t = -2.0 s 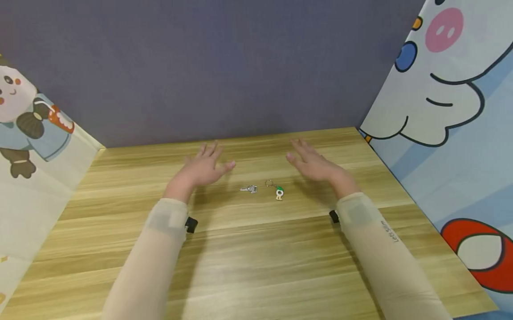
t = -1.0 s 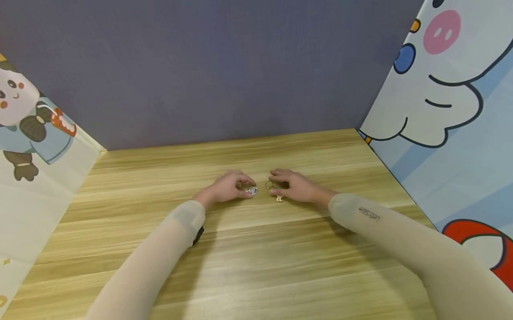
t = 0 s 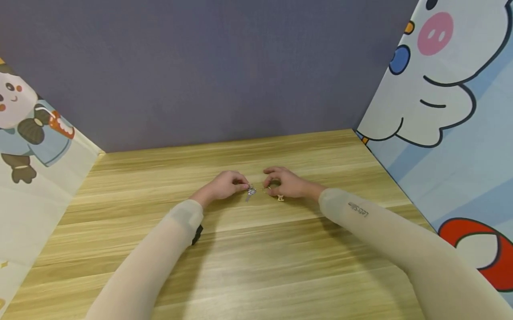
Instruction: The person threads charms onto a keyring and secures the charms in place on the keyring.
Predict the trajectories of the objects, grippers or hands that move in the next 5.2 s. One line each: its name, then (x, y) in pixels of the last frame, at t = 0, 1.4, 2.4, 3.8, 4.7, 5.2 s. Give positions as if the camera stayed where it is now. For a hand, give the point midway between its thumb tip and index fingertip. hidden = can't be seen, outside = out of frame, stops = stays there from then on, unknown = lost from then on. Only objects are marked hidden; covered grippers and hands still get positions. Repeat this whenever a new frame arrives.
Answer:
silver key with small ring: (250, 193) (246, 176) (251, 174) (256, 179) (257, 182) (260, 178)
green and white charm keyring: (279, 194) (274, 180) (274, 179) (270, 179) (274, 184) (273, 182)
left hand: (250, 188) (248, 171) (251, 167) (254, 175) (259, 172) (260, 170)
right hand: (268, 191) (265, 168) (260, 168) (262, 174) (260, 175) (261, 171)

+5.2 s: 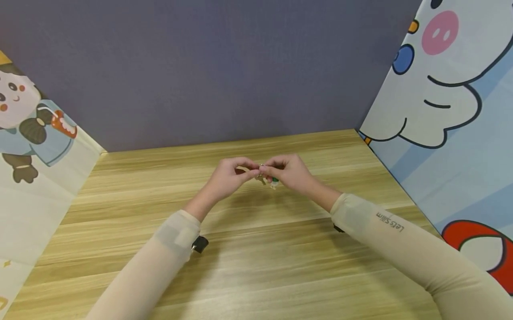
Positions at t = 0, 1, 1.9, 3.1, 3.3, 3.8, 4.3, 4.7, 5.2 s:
left hand: (261, 171) (257, 179) (257, 180) (256, 181) (257, 181) (257, 180) (259, 169) stops

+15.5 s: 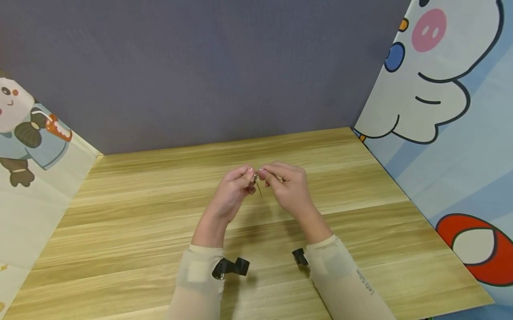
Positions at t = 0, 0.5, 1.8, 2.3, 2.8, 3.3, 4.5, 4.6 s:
silver key with small ring: (259, 187) (256, 182) (256, 180) (253, 180) (254, 178) (245, 182) (241, 183) (240, 183)
green and white charm keyring: hidden hidden (272, 190) (271, 191) (277, 185) (276, 178) stops
left hand: (255, 177) (253, 176) (254, 170) (250, 169) (254, 171) (248, 184) stops
right hand: (260, 174) (261, 173) (261, 170) (259, 170) (262, 169) (268, 183) (275, 185) (276, 186)

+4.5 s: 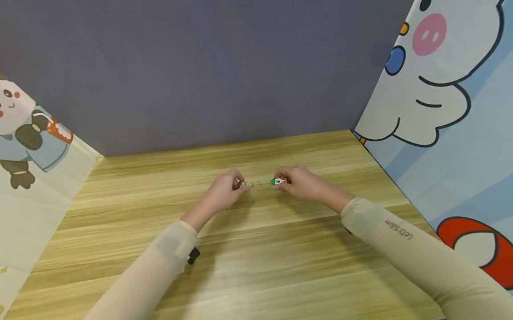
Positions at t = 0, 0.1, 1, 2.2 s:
silver key with small ring: (242, 185) (242, 185) (240, 191) (244, 205)
green and white charm keyring: (277, 181) (277, 183) (276, 190) (275, 199)
left hand: (248, 186) (250, 188) (247, 193) (248, 207)
right hand: (277, 187) (277, 188) (276, 193) (275, 202)

